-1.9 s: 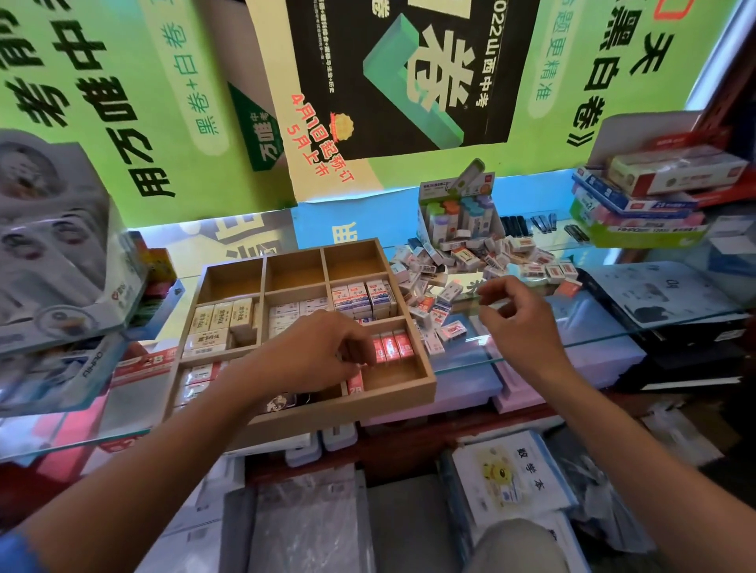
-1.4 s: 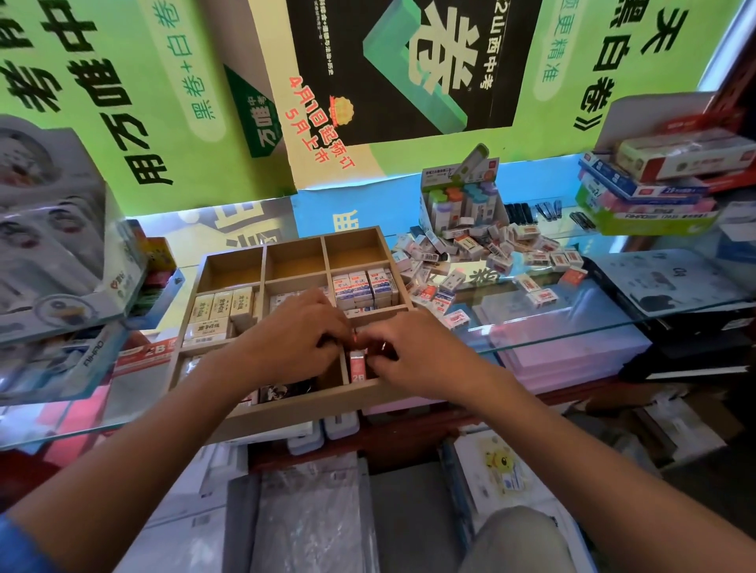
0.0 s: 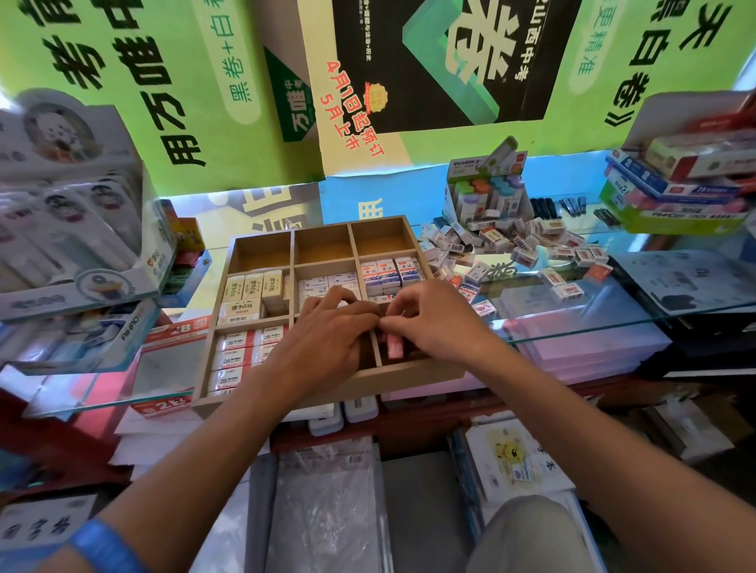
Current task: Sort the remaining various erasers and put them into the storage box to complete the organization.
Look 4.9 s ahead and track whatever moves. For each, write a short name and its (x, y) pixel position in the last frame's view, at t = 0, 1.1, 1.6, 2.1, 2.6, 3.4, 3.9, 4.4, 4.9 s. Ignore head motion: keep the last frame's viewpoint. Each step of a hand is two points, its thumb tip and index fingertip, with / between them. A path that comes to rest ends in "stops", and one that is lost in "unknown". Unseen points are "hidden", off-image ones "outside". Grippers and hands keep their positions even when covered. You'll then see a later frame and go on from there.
left hand: (366, 332)/(385, 324) (366, 334)/(382, 317) (362, 331)/(375, 302) (410, 283)/(410, 267) (472, 272)/(457, 280) (498, 242)/(504, 222) (506, 229)/(503, 232) (443, 227)/(446, 223) (446, 226)/(442, 218)
right hand: (378, 316)/(385, 316) (393, 361)/(388, 351) (400, 343)/(379, 346) (490, 290)/(483, 285) (492, 305)/(493, 294) (523, 285)/(521, 285) stops

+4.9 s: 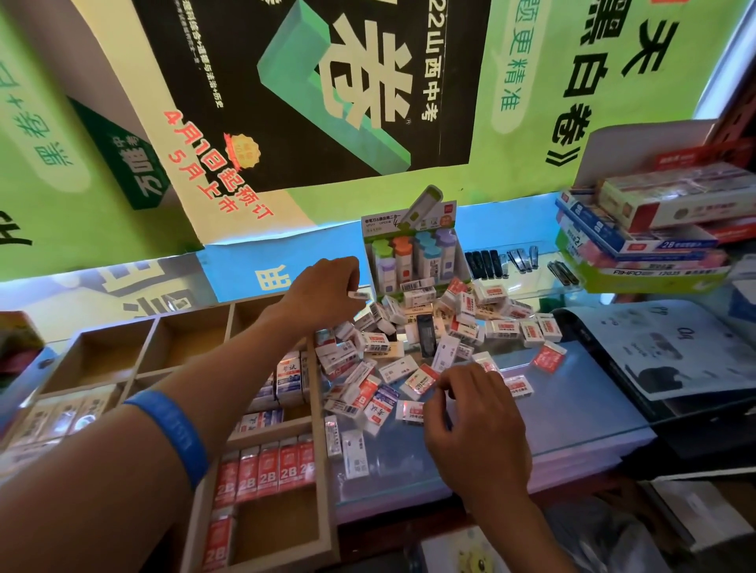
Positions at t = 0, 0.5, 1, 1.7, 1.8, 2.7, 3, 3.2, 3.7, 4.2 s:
black wrapped eraser: (426, 334) (426, 334) (426, 334) (426, 334) (426, 334) (433, 341) (413, 313) (351, 334) (10, 554) outside
black wrapped eraser: hidden hidden hidden (383, 316) (387, 304) (432, 324) (423, 276) (350, 296) (68, 468) outside
black wrapped eraser: hidden hidden hidden (373, 281) (368, 273) (341, 311) (330, 326) (322, 338) (26, 540) outside
left hand: (358, 299)/(349, 291) (398, 325)/(380, 315) (407, 339)/(385, 319) (378, 292)/(393, 285) (382, 279)/(390, 273) (459, 344)/(440, 324) (422, 277)/(413, 284) (344, 285)/(359, 300) (51, 458)/(93, 452) outside
right hand: (438, 393)/(439, 393) (438, 392)/(437, 392) (440, 391)/(437, 392) (441, 393)/(438, 394) (440, 393)/(437, 393) (439, 392)/(437, 390) (443, 393)/(442, 392) (445, 393)/(445, 388) (68, 533)/(41, 484) (91, 495)/(103, 546)

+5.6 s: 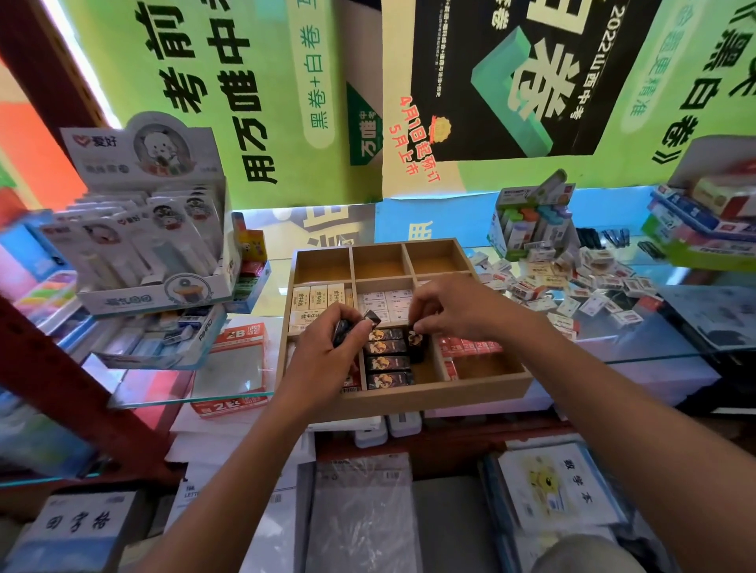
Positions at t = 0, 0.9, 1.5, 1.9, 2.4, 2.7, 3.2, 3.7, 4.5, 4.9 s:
black wrapped eraser: (416, 341) (417, 353) (417, 359) (415, 357) (415, 357) hidden hidden hidden hidden hidden
black wrapped eraser: (371, 319) (372, 319) (373, 320) (385, 326) (429, 330) (419, 353) (418, 357) hidden hidden hidden
black wrapped eraser: (343, 331) (342, 332) (343, 332) (346, 337) (361, 346) (361, 348) (362, 346) (366, 340) (421, 344) (418, 333)
left hand: (364, 319)/(364, 323) (365, 320)/(365, 323) (366, 321)/(365, 323) (376, 328)/(377, 322) (396, 358)/(388, 321) (392, 358)/(391, 327) (386, 351)/(383, 316) (382, 349)/(379, 320) (399, 363)/(398, 340) (398, 364)/(397, 342)
right hand: (413, 327)/(408, 321) (403, 350)/(424, 344) (427, 362)/(405, 342) (400, 325)/(392, 303) (428, 320)/(437, 314) (402, 342)/(425, 338) (410, 350)/(409, 329) (380, 336)/(375, 318) (420, 354)/(428, 337) (428, 350)/(426, 318)

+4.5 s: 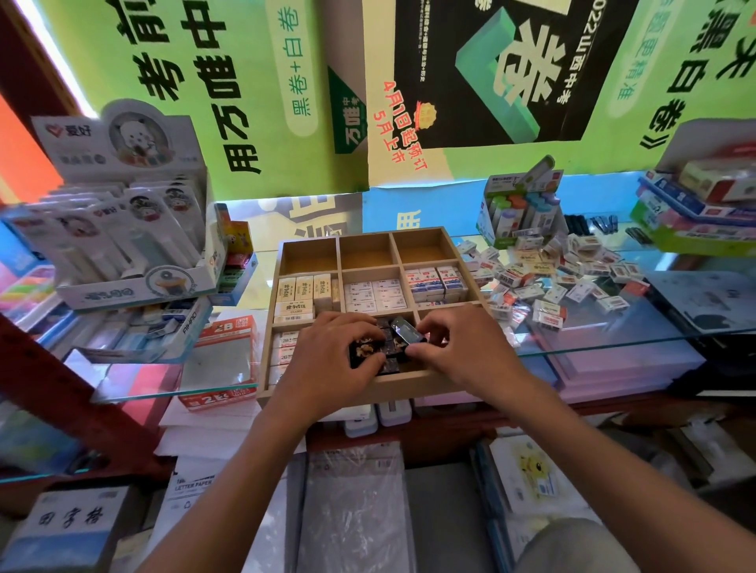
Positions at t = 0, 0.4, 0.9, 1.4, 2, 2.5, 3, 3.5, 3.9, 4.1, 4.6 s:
white sleeved eraser: hidden hidden hidden hidden hidden hidden hidden hidden hidden (571, 277) (544, 290)
left hand: (384, 352)/(383, 329) (383, 353)/(382, 331) (384, 354)/(381, 331) (378, 351)/(373, 340) (365, 340)/(373, 322) (363, 334)/(370, 318) (364, 325)/(368, 316) (559, 294)/(554, 280) (567, 296)/(542, 292) (589, 281)/(564, 278) (552, 296)/(546, 273)
right hand: (405, 342)/(414, 326) (413, 338)/(411, 306) (404, 331)/(389, 303) (388, 320)/(398, 324) (399, 348)/(390, 320) (406, 343)/(393, 317) (475, 327)/(469, 321) (601, 336)/(601, 335) (598, 326)/(605, 332) (600, 324)/(610, 319) (575, 300)/(586, 285)

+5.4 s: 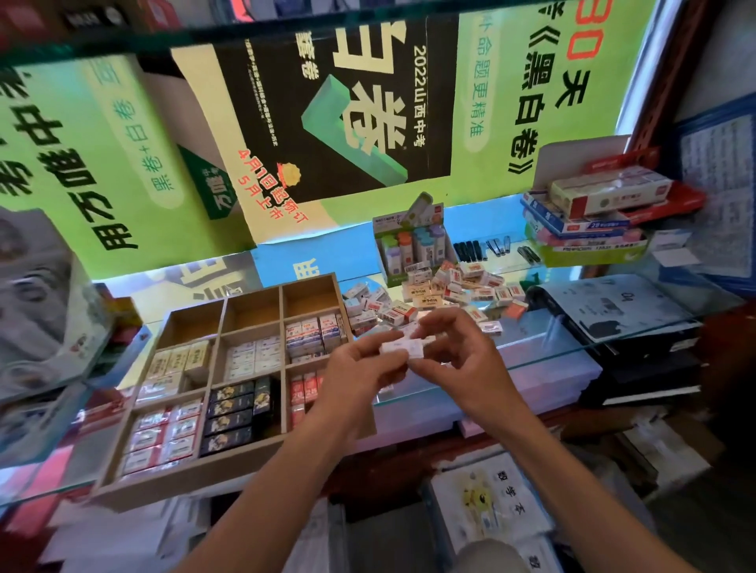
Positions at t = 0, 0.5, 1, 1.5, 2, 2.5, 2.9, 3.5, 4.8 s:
white sleeved eraser: (399, 348) (335, 347) (298, 351) (289, 351) (276, 355) (284, 353) (284, 354) (252, 348) (157, 382)
white sleeved eraser: (410, 344) (344, 342) (301, 345) (294, 347) (283, 350) (291, 348) (292, 350) (260, 342) hidden
white sleeved eraser: hidden (408, 330) (395, 329) (395, 317) (281, 345) (281, 346) (283, 348) (234, 344) hidden
white sleeved eraser: hidden hidden hidden hidden hidden hidden (369, 327) (317, 308) (188, 366)
left hand: (397, 359)/(401, 340) (341, 349)/(341, 332) (301, 349)/(298, 332) (294, 347)/(295, 331) (286, 343)/(287, 332) (285, 345)/(286, 333) (286, 345)/(286, 332) (253, 336)/(254, 323) (158, 372)/(162, 361)
right hand: (406, 364)/(415, 328) (489, 340)/(486, 318) (405, 334)/(404, 320) (407, 315)/(406, 305) (298, 340)/(304, 329) (362, 330)/(355, 313) (367, 333)/(366, 319) (315, 307)/(320, 299) (190, 373)/(187, 355)

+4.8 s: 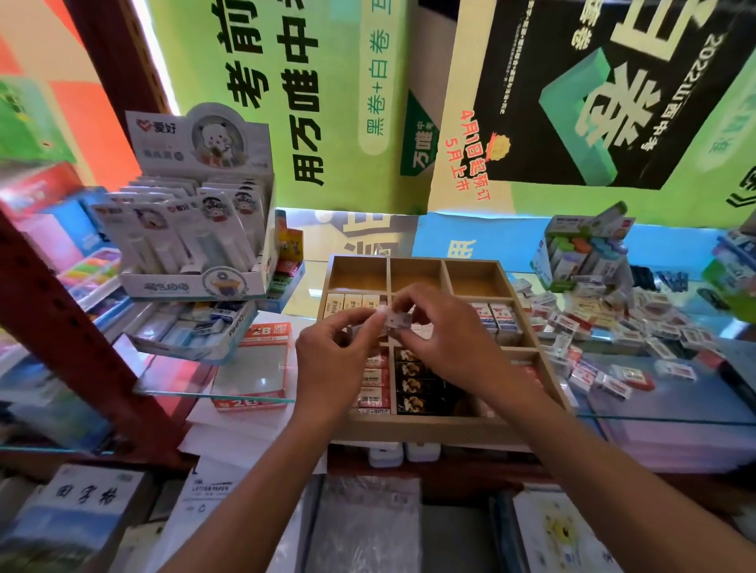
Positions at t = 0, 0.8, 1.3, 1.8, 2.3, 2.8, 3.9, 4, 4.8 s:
white sleeved eraser: (369, 327) (365, 324) (374, 325) (361, 321) (415, 335) (441, 322) hidden hidden hidden
white sleeved eraser: hidden (371, 321) (395, 323) (421, 318) hidden hidden hidden hidden hidden
white sleeved eraser: (398, 320) (427, 310) hidden hidden hidden hidden hidden hidden hidden
left hand: (375, 318)/(373, 307) (375, 320)/(373, 304) (384, 323)/(379, 307) (358, 319)/(367, 303) (387, 326)/(378, 302) (387, 326)/(385, 309) (503, 360)/(509, 345) (555, 360)/(561, 344) (614, 338)/(596, 306)
right hand: (394, 327)/(397, 309) (407, 322)/(401, 303) (393, 338)/(388, 316) (409, 321)/(408, 313) (387, 343)/(382, 324) (441, 321)/(436, 312) (617, 368)/(605, 365) (660, 372)/(648, 370) (693, 376)/(682, 385)

